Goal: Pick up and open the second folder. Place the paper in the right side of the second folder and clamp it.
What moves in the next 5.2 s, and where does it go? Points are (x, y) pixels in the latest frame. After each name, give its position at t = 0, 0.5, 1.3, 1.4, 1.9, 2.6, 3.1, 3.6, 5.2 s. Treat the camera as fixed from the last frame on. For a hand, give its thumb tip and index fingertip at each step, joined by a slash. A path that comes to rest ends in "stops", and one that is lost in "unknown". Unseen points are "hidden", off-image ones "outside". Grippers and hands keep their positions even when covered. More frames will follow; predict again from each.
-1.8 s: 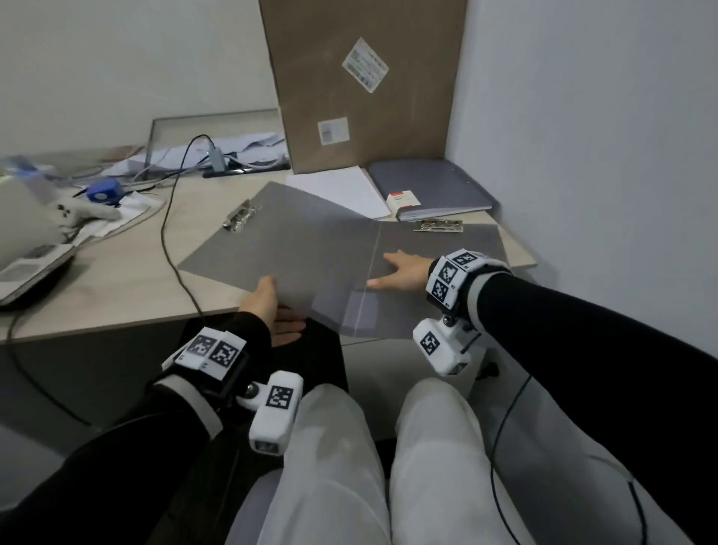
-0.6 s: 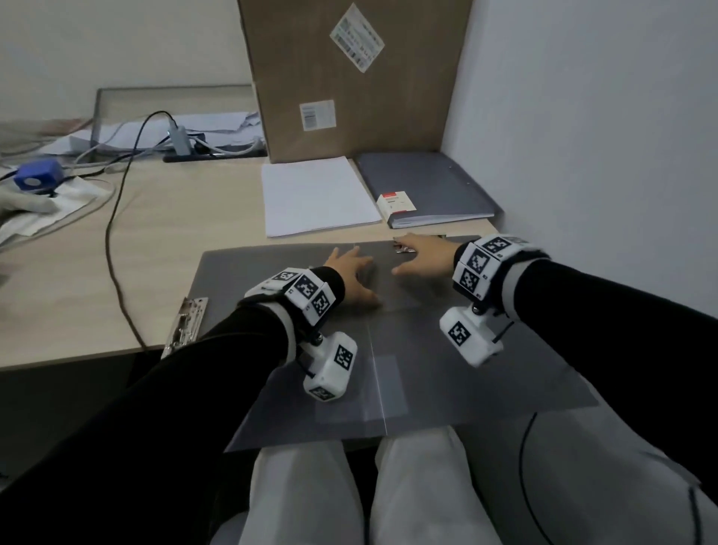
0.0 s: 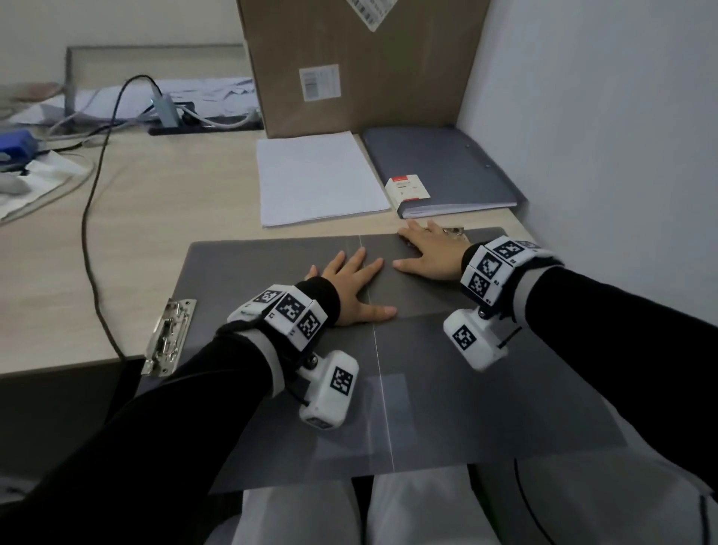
grey folder with metal clips: (375, 337) (382, 333) (441, 306) (440, 308) (428, 304) (429, 317) (429, 317) (429, 317) (437, 322)
stack of white paper: (319, 176) (319, 176) (319, 176) (319, 176) (319, 176) (319, 176) (319, 176) (316, 170) (441, 152)
left hand: (396, 313)/(382, 257) (399, 310)/(384, 257) (308, 270)/(312, 239) (277, 290)/(277, 252) (255, 353)/(258, 284) (256, 261)/(239, 270) (270, 199)/(258, 195) (275, 179)/(267, 186) (330, 232)/(324, 210)
right hand: (393, 264)/(400, 232) (476, 244)/(480, 243) (438, 302)/(447, 250) (411, 305)/(418, 251) (327, 346)/(334, 278) (332, 320)/(336, 279) (340, 212)/(357, 183) (334, 214)/(357, 189) (483, 197)/(483, 197)

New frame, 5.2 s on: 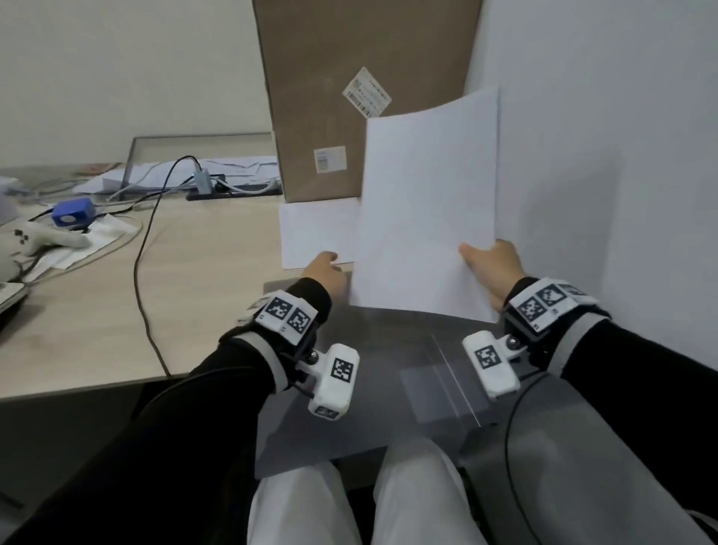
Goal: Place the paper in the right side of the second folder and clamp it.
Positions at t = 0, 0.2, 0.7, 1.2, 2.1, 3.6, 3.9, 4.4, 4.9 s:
grey folder with metal clips: (432, 348) (436, 345) (369, 363) (366, 356) stops
stack of white paper: (426, 211) (480, 234) (448, 268) (432, 333) (445, 357) (449, 351) (452, 351) (443, 345) (450, 357)
left hand: (341, 273)/(336, 257) (385, 312)/(384, 287) (338, 329)/(331, 325) (370, 317)/(360, 313) (374, 345)/(373, 352) (443, 409)/(406, 333) (455, 459)/(430, 361) (448, 453)/(420, 358) (448, 315)/(425, 279)
right hand: (460, 243)/(462, 244) (517, 266)/(516, 279) (485, 305)/(484, 300) (481, 331)/(466, 335) (500, 333)/(501, 333) (527, 362)/(518, 369) (535, 368)/(515, 371) (513, 361)/(502, 363) (489, 312)/(504, 287)

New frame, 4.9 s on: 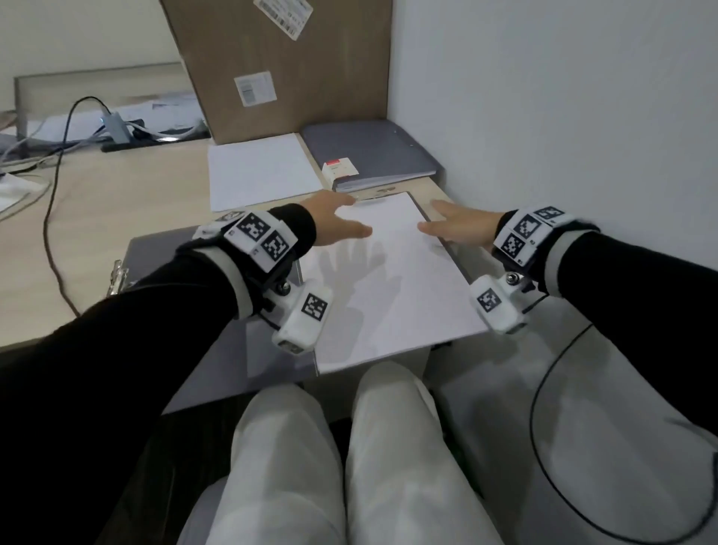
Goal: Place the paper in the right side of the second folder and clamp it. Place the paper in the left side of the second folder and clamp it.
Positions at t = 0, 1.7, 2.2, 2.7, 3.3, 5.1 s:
stack of white paper: (263, 171) (263, 171) (263, 171) (261, 166) (227, 141) (262, 272)
left hand: (370, 228)/(351, 198) (329, 194)/(322, 198) (208, 193)/(195, 189) (225, 168)/(218, 181) (172, 181)/(174, 170) (171, 291)/(180, 275)
right hand: (418, 225)/(436, 202) (382, 229)/(407, 201) (302, 168)/(309, 158) (295, 196)/(308, 189) (302, 131)/(286, 149) (317, 278)/(322, 268)

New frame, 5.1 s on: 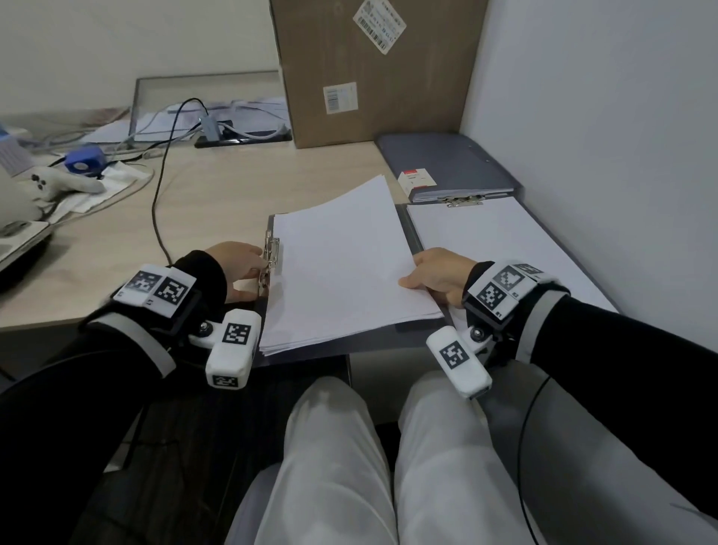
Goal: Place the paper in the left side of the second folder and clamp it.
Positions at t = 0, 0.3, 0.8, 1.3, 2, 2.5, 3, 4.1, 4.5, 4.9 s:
left hand: (269, 281)/(274, 267) (272, 266)/(280, 258) (278, 265)/(277, 255) (319, 373)/(338, 286) (326, 368)/(325, 292) (310, 302)/(296, 267) (281, 256)/(260, 243) (271, 236)/(274, 242) (265, 227)/(267, 239) (279, 296)/(261, 256)
right hand: (399, 284)/(400, 275) (397, 284)/(403, 282) (388, 278)/(402, 279) (394, 285)/(400, 280) (395, 291)/(388, 280) (394, 295)/(389, 283) (386, 259)/(410, 237) (349, 273)/(371, 245) stops

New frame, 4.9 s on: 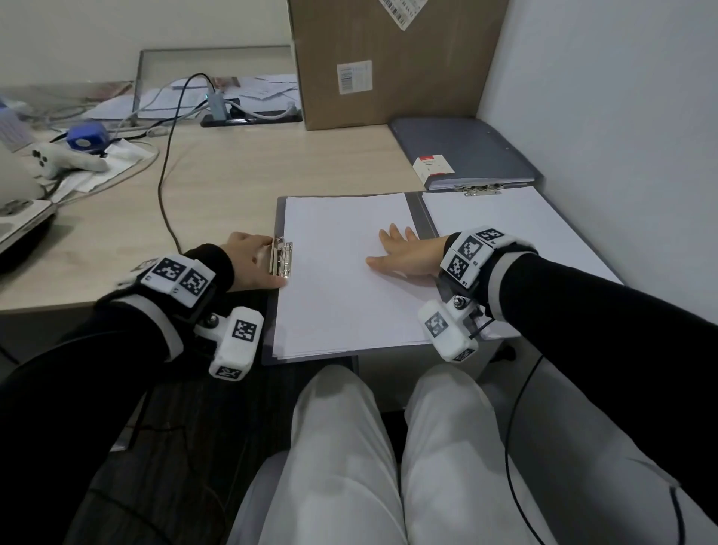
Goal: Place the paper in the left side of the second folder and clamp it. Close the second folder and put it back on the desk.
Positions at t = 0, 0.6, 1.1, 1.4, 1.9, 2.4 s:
grey folder with metal clips: (432, 258) (432, 258) (435, 262) (439, 254) (501, 247) (498, 192)
stack of white paper: (352, 271) (352, 271) (350, 239) (406, 201) hidden hidden
left hand: (292, 284)/(273, 242) (281, 281)/(256, 305) (285, 229)/(273, 237) (437, 186)/(437, 82) (482, 300)/(455, 264) (424, 241)/(434, 248)
right hand: (368, 261)/(385, 233) (449, 224)/(435, 221) (575, 280)/(605, 273) (568, 237)/(570, 262) (574, 254)/(559, 252) (572, 222)/(560, 198)

